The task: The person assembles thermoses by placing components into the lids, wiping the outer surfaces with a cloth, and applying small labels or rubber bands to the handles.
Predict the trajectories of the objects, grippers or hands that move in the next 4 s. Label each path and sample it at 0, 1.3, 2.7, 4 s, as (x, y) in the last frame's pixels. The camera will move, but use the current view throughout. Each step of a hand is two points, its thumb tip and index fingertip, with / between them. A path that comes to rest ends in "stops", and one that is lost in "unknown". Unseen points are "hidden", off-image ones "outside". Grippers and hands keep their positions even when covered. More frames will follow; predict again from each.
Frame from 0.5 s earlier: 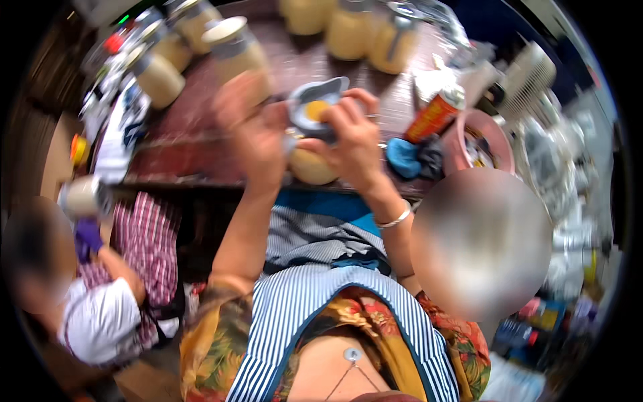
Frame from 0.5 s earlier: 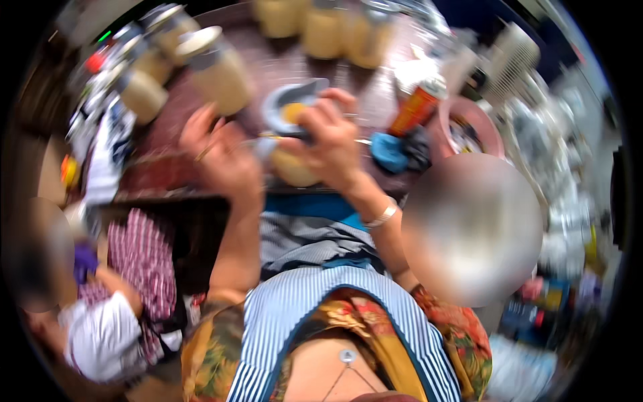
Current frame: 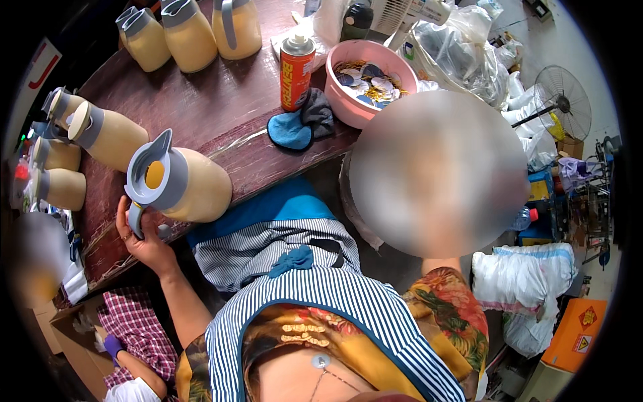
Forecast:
cream thermos with grey handle: (186, 184) (178, 219) (83, 216) (83, 216)
cream thermos with grey handle: (237, 26) (237, 26) (237, 31) (185, 163)
cream round thermos lid: hidden (222, 162) (46, 215) (46, 215)
dark round tag with gold band: (164, 232) (192, 194) hidden hidden
left hand: (144, 210)/(129, 202) (213, 227)/(192, 224) (81, 249)/(74, 259) (212, 210)/(209, 202)
right hand: (410, 145)/(416, 147) (218, 195)/(205, 142) (225, 28)/(233, 27) (337, 83)/(344, 73)

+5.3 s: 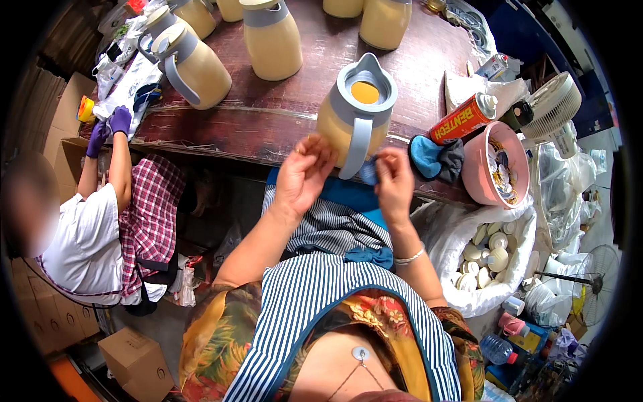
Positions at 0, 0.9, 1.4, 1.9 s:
cream thermos with grey handle: (355, 116) (348, 132) (321, 128) (320, 143)
dark round tag with gold band: (370, 172) (321, 112) hidden hidden
left hand: (314, 148)/(319, 145) (303, 96)/(330, 93) (307, 129)/(297, 113) (284, 138)/(276, 125)
right hand: (377, 164)/(378, 158) (328, 150)/(363, 121) (365, 177)/(393, 149) (491, 252)/(497, 243)

